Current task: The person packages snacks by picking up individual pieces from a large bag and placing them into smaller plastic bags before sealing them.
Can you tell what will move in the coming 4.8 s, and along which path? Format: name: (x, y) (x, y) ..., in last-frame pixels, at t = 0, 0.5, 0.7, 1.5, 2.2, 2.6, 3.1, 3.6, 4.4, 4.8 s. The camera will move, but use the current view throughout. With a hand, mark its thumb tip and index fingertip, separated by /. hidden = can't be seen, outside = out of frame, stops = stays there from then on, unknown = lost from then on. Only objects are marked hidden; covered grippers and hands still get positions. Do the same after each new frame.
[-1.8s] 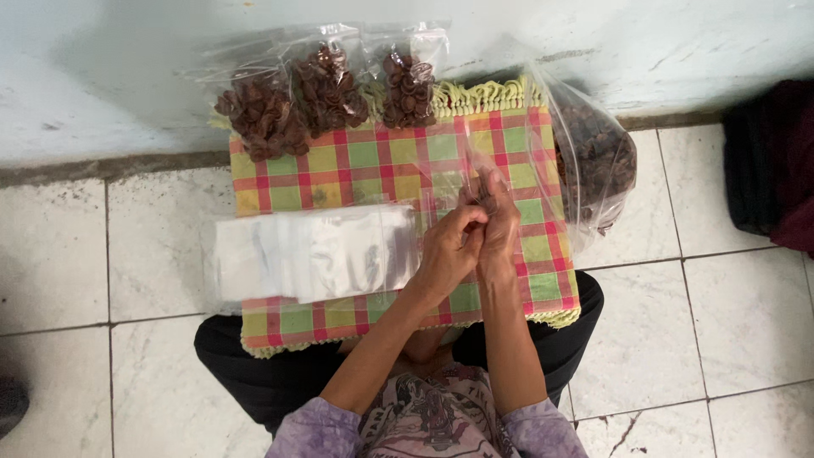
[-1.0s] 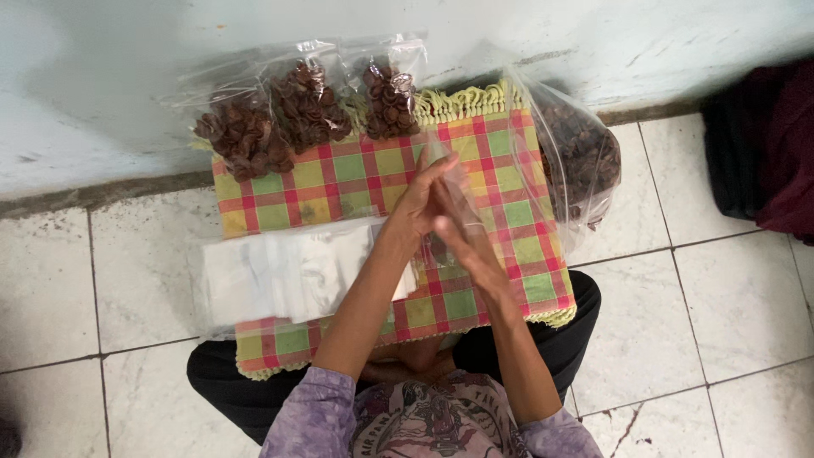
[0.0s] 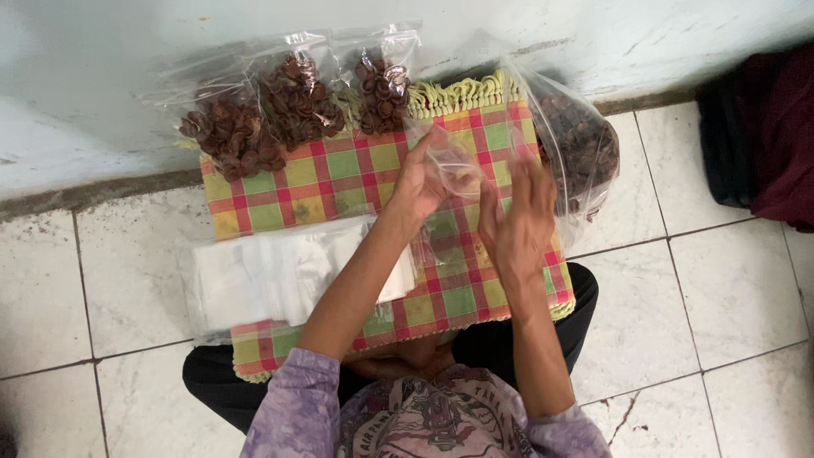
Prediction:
few brown snack pieces: hidden hidden hidden hidden hidden hidden (546, 133) (537, 149) (499, 188) (485, 200)
left hand: (434, 129)/(454, 140) (428, 125)/(436, 135) (423, 126)/(435, 139) (432, 135)/(443, 142) (435, 135)/(450, 147) (436, 136)/(451, 148) (433, 132)/(458, 150) (426, 131)/(441, 137) (421, 129)/(438, 133) (423, 129)/(444, 136)
right hand: (487, 181)/(507, 158) (514, 180)/(512, 154) (526, 188)/(526, 176) (544, 145)/(549, 154) (527, 130)/(546, 126) (540, 129)/(552, 139) (544, 122)/(562, 120) (546, 144)/(545, 136) (508, 183)/(502, 171) (483, 192)/(479, 181)

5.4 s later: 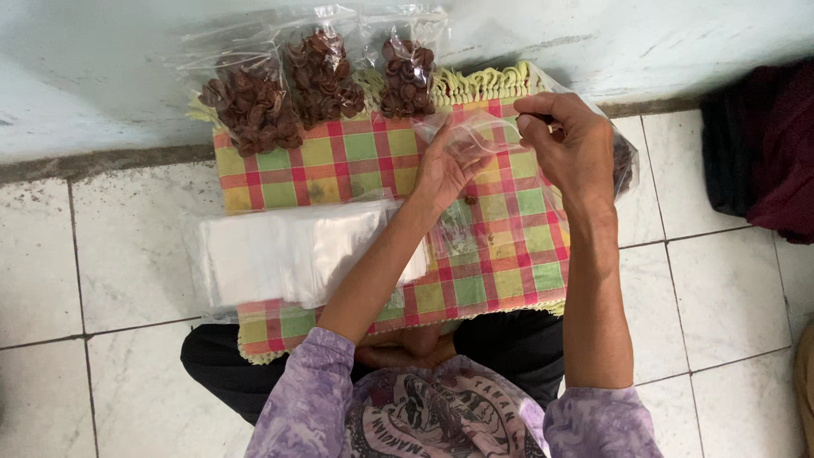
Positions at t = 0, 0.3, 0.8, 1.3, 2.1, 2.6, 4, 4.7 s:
right hand: (523, 121)/(518, 104) (494, 123)/(490, 108) (491, 130)/(490, 120) (512, 133)/(515, 120) (504, 135)/(498, 109) (502, 146)/(501, 110) (519, 153)/(519, 140) (534, 170)/(529, 141)

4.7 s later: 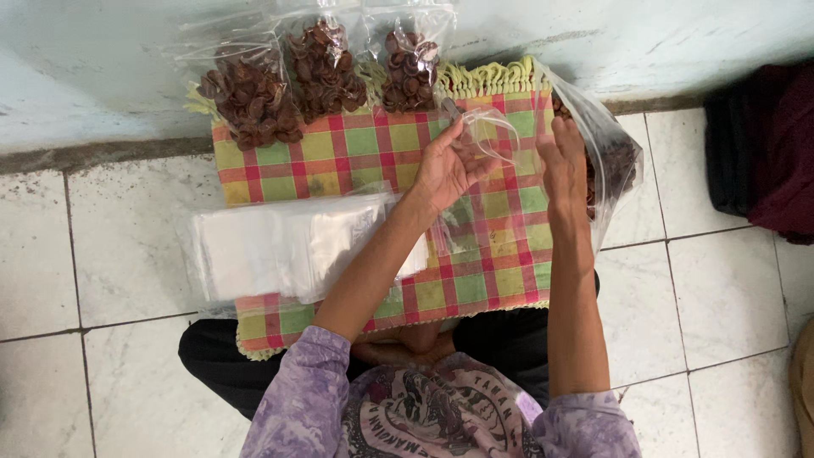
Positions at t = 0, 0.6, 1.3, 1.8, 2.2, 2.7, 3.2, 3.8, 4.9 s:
small handful of brown snack pieces: hidden hidden hidden (553, 130) (562, 148) (559, 152) (546, 158) (556, 143) (550, 151)
left hand: (461, 123)/(468, 126) (463, 120)/(474, 131) (464, 121)/(475, 134) (466, 121)/(474, 135) (467, 121)/(480, 135) (468, 123)/(478, 133) (468, 125)/(475, 129) (473, 130)/(477, 139) (484, 137)/(489, 144)
right hand: (538, 169)/(534, 140) (564, 133)/(579, 115) (568, 125)/(583, 131) (576, 136)/(560, 97) (589, 128)/(579, 130) (590, 140)/(581, 135) (567, 145)/(558, 137) (566, 136)/(571, 121) (577, 141)/(539, 140)

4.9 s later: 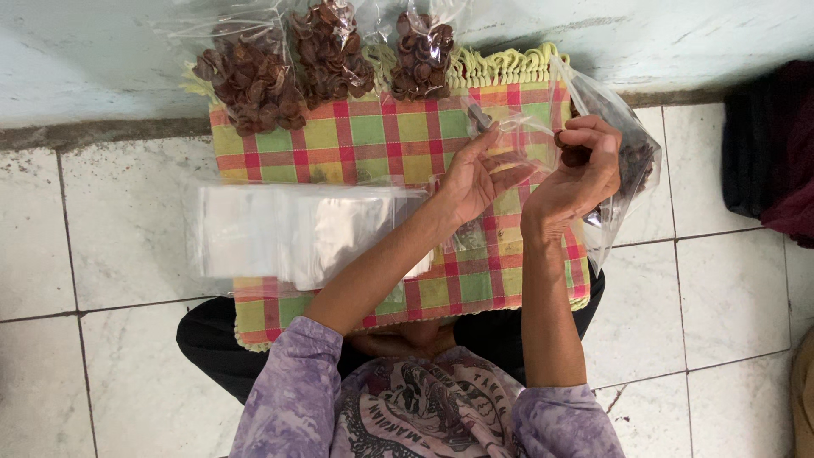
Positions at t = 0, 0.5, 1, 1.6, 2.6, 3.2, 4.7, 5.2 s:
small clear zip bag: (511, 137) (512, 137) (516, 141) (503, 140) (501, 140) (498, 141) (539, 147) (563, 150)
large clear bag of brown snacks: (623, 153) (623, 153) (623, 153) (623, 153) (614, 149) (626, 145) (651, 154) (651, 154)
small handful of brown snack pieces: (574, 153) (556, 152) (496, 135) (489, 135) (485, 135) (483, 136) (517, 149) (539, 154)
large handful of brown snack pieces: hidden hidden hidden hidden hidden hidden (648, 109) (679, 122)
left hand: (498, 131)/(503, 138) (498, 129)/(501, 139) (493, 121)/(509, 135) (484, 120)/(508, 138) (483, 121)/(506, 138) (478, 120)/(505, 136) (513, 132)/(526, 144) (537, 134)/(551, 152)
right hand: (605, 144)/(561, 140) (622, 151)/(588, 119) (588, 140)/(590, 126) (566, 120)/(571, 111) (573, 100)/(581, 88) (651, 117)/(664, 133) (627, 109)/(635, 85) (721, 83)/(701, 96)

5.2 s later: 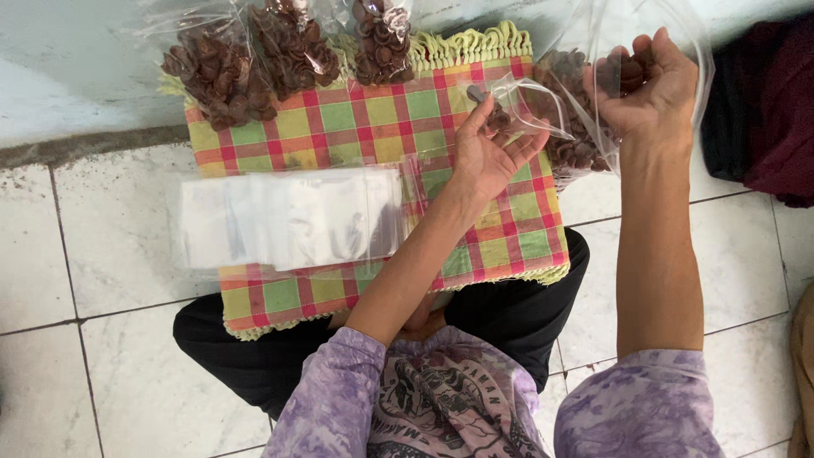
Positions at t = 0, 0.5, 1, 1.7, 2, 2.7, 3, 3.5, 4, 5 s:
small clear zip bag: (519, 112) (526, 117) (528, 115) (532, 111) (547, 107) (539, 109) (536, 111) (527, 115) (494, 129) (478, 137)
small handful of brown snack pieces: (497, 118) (505, 125) (506, 125) (506, 127) (522, 125) (516, 127) (513, 129) (509, 128) (482, 132) (466, 142)
large handful of brown snack pieces: (626, 74) (640, 83) (639, 82) (674, 68) (660, 65) (646, 72) (641, 74) (626, 81) (567, 101) (535, 119)
left hand: (492, 99)/(509, 116) (499, 104)/(512, 118) (503, 103)/(518, 113) (502, 104)/(518, 117) (521, 101)/(532, 110) (516, 102)/(527, 119) (510, 104)/(521, 127) (503, 107)/(521, 122) (472, 120)/(494, 130) (454, 130)/(473, 145)
right hand: (659, 31)/(642, 46) (686, 43)/(653, 51) (649, 61)/(659, 47) (723, 23)/(697, 24) (712, 20)/(682, 24) (696, 19)/(658, 38) (692, 24)/(652, 46) (676, 35)/(639, 55) (580, 51)/(568, 81) (549, 87)/(536, 106)

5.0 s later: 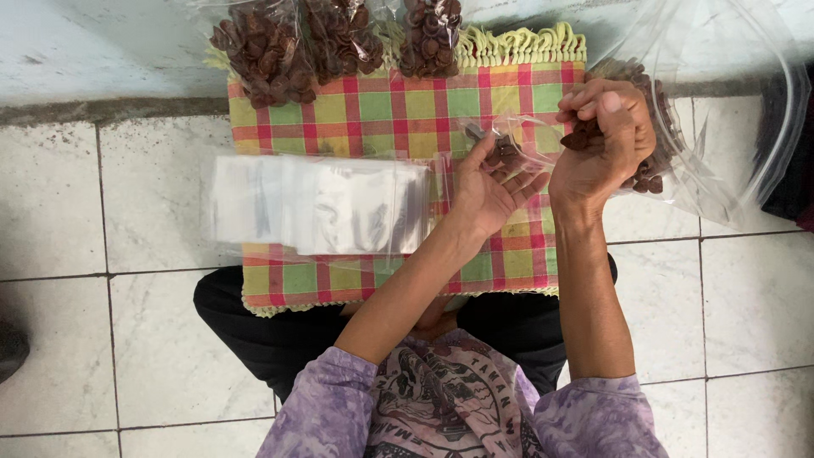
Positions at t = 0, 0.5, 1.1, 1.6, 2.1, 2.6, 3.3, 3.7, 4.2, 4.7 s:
small clear zip bag: (516, 144) (514, 143) (513, 143) (512, 143) (505, 139) (508, 140) (509, 139) (504, 139) (512, 138) (537, 109)
large handful of brown snack pieces: (584, 134) (582, 135) (585, 130) (572, 132) (494, 146) (500, 151) (502, 150) (499, 150) (495, 157) (526, 121)
left hand: (493, 134)/(511, 151) (492, 134)/(511, 151) (491, 132)/(514, 147) (492, 131)/(511, 146) (485, 127)/(508, 135) (491, 127)/(514, 137) (489, 124)/(517, 134) (485, 122)/(511, 134) (457, 112)/(481, 129) (459, 134)/(474, 126)
right hand: (606, 101)/(587, 120) (604, 109)/(583, 127) (606, 106)/(586, 126) (602, 103)/(585, 121) (641, 94)/(617, 121) (552, 100)/(544, 116) (562, 126)/(535, 116) (543, 136)/(532, 118) (534, 151)/(541, 156) (571, 125)/(563, 135)

